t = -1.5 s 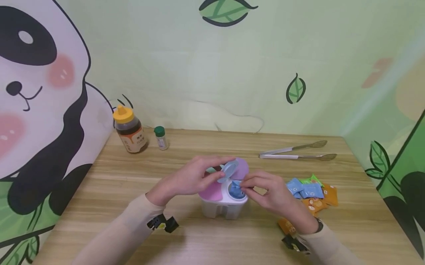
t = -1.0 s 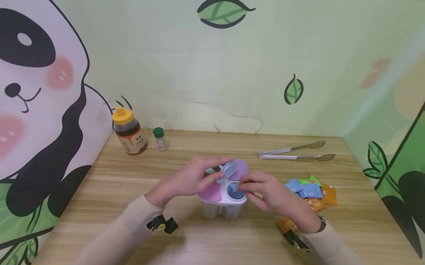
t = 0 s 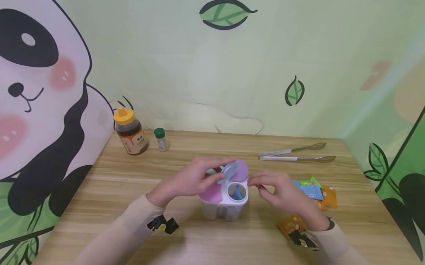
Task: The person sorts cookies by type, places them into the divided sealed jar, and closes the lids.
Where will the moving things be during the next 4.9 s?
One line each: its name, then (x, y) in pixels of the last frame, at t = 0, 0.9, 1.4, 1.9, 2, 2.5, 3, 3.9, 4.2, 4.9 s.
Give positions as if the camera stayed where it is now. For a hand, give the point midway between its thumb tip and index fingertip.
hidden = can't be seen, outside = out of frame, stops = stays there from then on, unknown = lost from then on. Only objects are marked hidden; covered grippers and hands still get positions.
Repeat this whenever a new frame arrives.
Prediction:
blue cookie packet: (296, 185) (296, 185) (296, 185) (296, 185) (296, 185) (296, 185) (290, 188) (291, 190) (290, 190) (285, 187)
blue cookie packet: hidden (287, 194) (287, 194) (287, 194) (287, 194) (287, 194) (287, 194) (286, 195) (283, 194) (277, 194)
right hand: (247, 181) (260, 175) (265, 173) (274, 176) (274, 177) (277, 181) (277, 184) (281, 186) (281, 186) (280, 182)

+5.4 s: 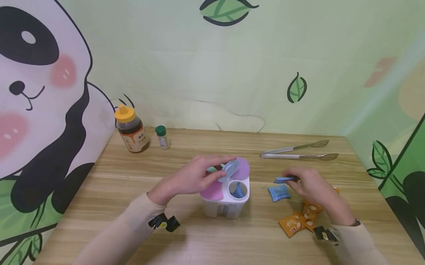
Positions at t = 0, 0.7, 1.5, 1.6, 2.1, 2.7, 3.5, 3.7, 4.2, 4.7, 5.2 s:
blue cookie packet: (284, 180) (276, 178) (269, 179) (268, 179) (257, 181) (245, 185) (237, 190) stops
right hand: (276, 177) (272, 175) (267, 177) (267, 176) (259, 177) (247, 179) (237, 186) (236, 187) (236, 192) (238, 191) (247, 180)

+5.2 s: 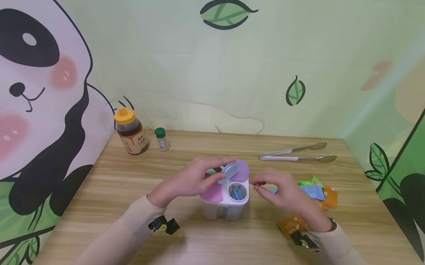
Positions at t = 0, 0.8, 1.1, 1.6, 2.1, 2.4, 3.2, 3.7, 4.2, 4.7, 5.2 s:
right hand: (246, 182) (257, 177) (260, 176) (261, 178) (264, 182) (266, 186) (266, 189) (270, 188) (268, 188) (265, 181) (263, 177)

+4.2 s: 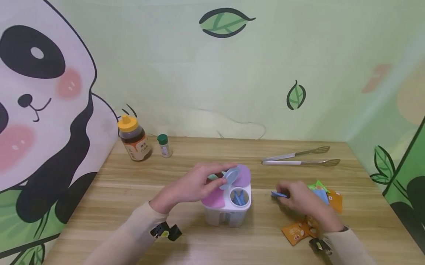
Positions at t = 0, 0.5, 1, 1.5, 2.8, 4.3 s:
blue cookie packet: (280, 195) (275, 189) (271, 188) (269, 186) (255, 186) (240, 195)
right hand: (271, 192) (267, 185) (266, 181) (264, 180) (257, 184) (242, 190)

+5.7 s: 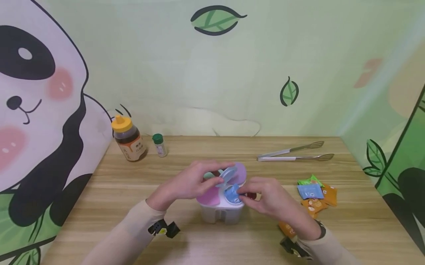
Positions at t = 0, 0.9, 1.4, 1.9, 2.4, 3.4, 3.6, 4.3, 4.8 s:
blue cookie packet: (310, 191) (310, 191) (310, 191) (310, 191) (310, 191) (310, 191) (303, 190) stops
right hand: (234, 192) (236, 191) (252, 176) (268, 170) (276, 172) (293, 176) (293, 179) (294, 186) (293, 186)

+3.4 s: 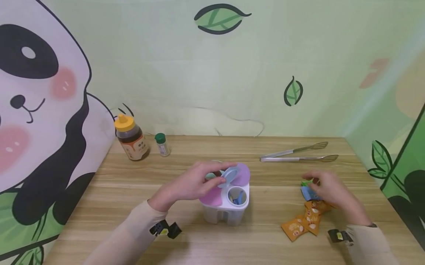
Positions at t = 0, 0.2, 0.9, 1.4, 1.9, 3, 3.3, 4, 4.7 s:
blue cookie packet: (309, 193) (309, 193) (309, 193) (307, 192) (306, 191) (300, 185) (297, 183) (285, 181) (273, 179)
right hand: (296, 177) (296, 180) (297, 187) (296, 187) (296, 185) (294, 182) (291, 181) (282, 177) (273, 174)

